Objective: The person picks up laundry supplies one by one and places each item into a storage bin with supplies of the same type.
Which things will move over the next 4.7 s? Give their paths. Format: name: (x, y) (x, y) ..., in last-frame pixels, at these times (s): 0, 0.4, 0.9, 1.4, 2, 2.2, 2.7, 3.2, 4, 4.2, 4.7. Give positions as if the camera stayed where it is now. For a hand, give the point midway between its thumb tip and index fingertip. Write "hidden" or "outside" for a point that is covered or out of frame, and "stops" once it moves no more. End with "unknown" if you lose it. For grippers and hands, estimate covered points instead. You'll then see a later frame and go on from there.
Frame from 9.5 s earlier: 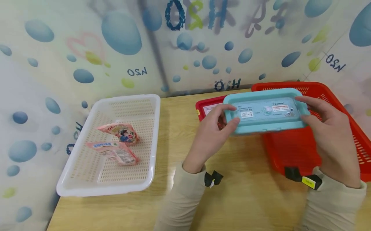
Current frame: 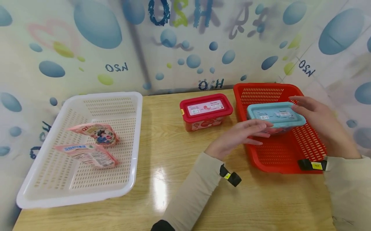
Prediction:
left hand: (264, 127) (256, 125) (236, 117) (212, 108) (193, 102) (187, 100) (183, 101) (184, 102) (182, 107) stops

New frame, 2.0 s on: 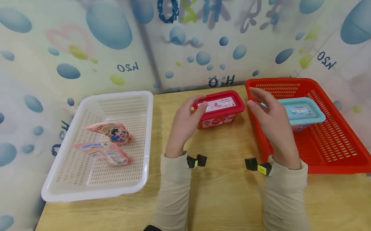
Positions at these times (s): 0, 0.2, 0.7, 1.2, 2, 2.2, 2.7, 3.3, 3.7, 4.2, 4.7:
left hand: (203, 100) (197, 99) (193, 99) (194, 100) (192, 106) (192, 106) (194, 107) (195, 108) (195, 108) (190, 108) (189, 108)
right hand: (247, 94) (244, 94) (238, 97) (228, 103) (224, 109) (223, 111) (223, 112) (222, 115) (222, 115) (223, 115) (225, 109)

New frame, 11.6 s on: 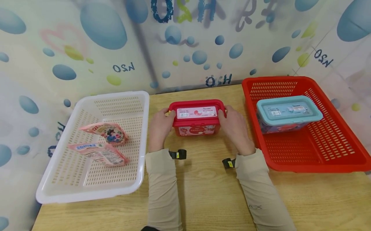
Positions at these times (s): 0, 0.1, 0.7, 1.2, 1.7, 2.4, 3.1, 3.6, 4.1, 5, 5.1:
red laundry pod box: (197, 117) (197, 117) (195, 116) (195, 115) (195, 115) (196, 113) (197, 112) (199, 111) (203, 110) (211, 109) (212, 108)
left hand: (168, 109) (168, 109) (166, 107) (166, 105) (165, 105) (164, 103) (165, 99) (167, 98) (170, 97) (176, 96) (177, 97)
right hand: (218, 109) (218, 109) (218, 107) (219, 106) (219, 106) (221, 104) (224, 103) (225, 101) (230, 100) (240, 98) (242, 98)

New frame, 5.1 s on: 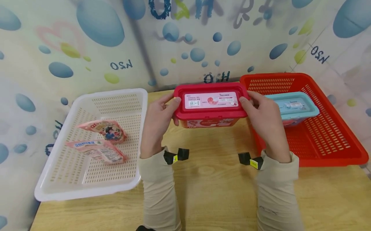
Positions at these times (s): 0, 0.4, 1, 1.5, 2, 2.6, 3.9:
red laundry pod box: (211, 105) (214, 104) (218, 104) (219, 105) (228, 105) (239, 105) (273, 113)
left hand: (175, 93) (177, 92) (183, 93) (183, 94) (189, 93) (200, 95) (238, 105)
right hand: (240, 94) (244, 93) (249, 94) (250, 94) (258, 93) (272, 94) (306, 105)

